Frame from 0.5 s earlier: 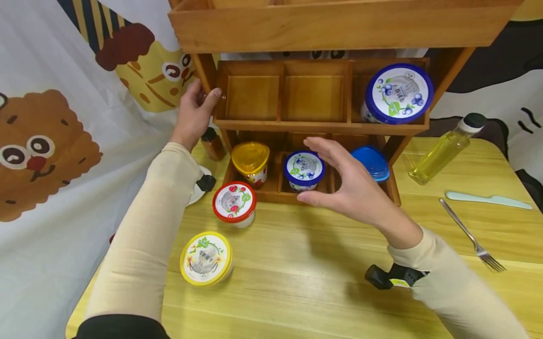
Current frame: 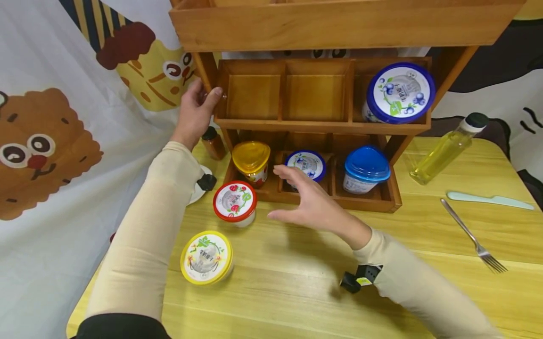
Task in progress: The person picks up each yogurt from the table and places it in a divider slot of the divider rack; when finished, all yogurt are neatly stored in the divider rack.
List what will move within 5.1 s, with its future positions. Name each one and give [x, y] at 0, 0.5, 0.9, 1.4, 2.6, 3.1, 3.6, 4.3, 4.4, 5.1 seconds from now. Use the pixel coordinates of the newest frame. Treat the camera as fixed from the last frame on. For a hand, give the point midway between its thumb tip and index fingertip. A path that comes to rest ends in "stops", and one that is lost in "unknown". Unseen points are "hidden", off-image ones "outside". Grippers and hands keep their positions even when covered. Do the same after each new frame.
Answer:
strawberry yogurt cup with red-rimmed lid: [236, 203] [236, 203] [236, 203] [232, 206] [230, 208] [236, 206] [257, 193] [286, 153] [289, 146] [317, 93]
right hand: [273, 190] [260, 200] [252, 203] [242, 205] [232, 207] [239, 205] [262, 192] [291, 156] [295, 150] [322, 97]

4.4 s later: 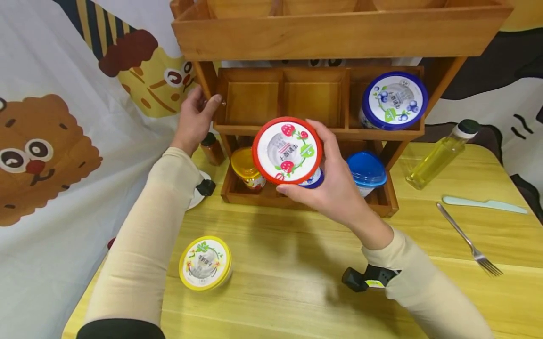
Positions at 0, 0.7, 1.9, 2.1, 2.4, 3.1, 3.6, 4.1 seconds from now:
strawberry yogurt cup with red-rimmed lid: [288, 152] [314, 101] [307, 99] [310, 99] stops
right hand: [294, 155] [319, 104] [312, 98] [314, 98] [318, 100] [318, 101] [261, 165] [229, 223]

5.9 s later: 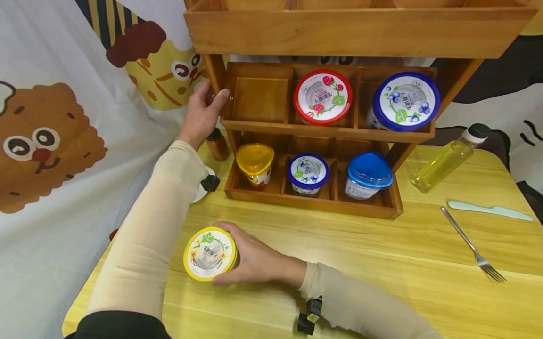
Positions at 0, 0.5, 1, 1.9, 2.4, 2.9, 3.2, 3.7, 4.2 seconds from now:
yogurt cup with yellow-rimmed white lid: [210, 254] [233, 237] [247, 185] [239, 101] [247, 88] [247, 87] [247, 91] [250, 94] [250, 95]
right hand: [213, 253] [235, 237] [252, 185] [247, 101] [253, 89] [250, 85] [250, 89] [254, 91] [249, 89]

